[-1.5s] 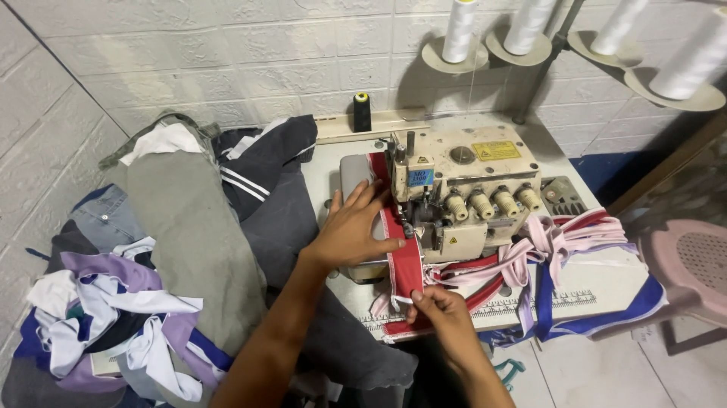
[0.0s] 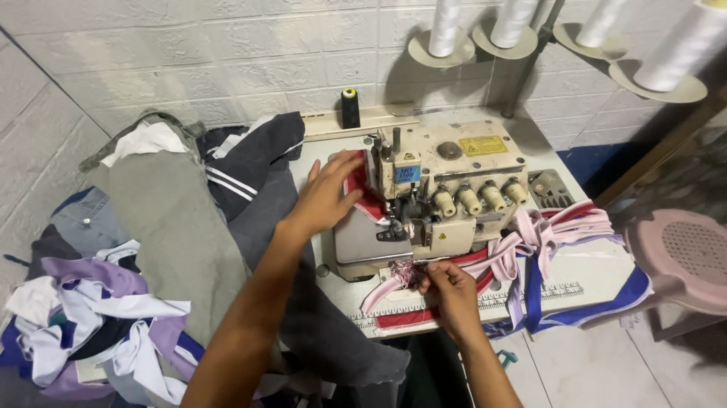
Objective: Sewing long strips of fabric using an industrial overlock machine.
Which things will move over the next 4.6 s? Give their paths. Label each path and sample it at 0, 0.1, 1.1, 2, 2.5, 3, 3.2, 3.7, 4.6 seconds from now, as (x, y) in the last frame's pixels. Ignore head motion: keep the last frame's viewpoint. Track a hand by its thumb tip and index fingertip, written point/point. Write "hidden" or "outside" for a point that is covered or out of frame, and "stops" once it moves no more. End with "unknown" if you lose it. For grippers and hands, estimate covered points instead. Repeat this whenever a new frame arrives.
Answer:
red fabric strip with pale edging: (359, 187) (356, 195) (361, 205) (362, 212) (361, 212) (360, 203) (359, 200) (351, 197) (400, 263)
left hand: (361, 193)/(364, 159) (350, 202)/(368, 186) (374, 254)/(398, 251) (383, 242)/(389, 229) (377, 241)/(385, 226) (374, 242)/(389, 238) (374, 239)/(389, 231) (367, 219)/(373, 205) (424, 303)/(428, 292)
right hand: (431, 267)/(425, 273) (430, 267)/(425, 273) (424, 265)/(423, 256) (394, 277)/(401, 245) (401, 281)/(407, 250) (441, 271)/(438, 265) (440, 272)/(437, 267) (440, 273)/(437, 270) (425, 270)/(415, 272)

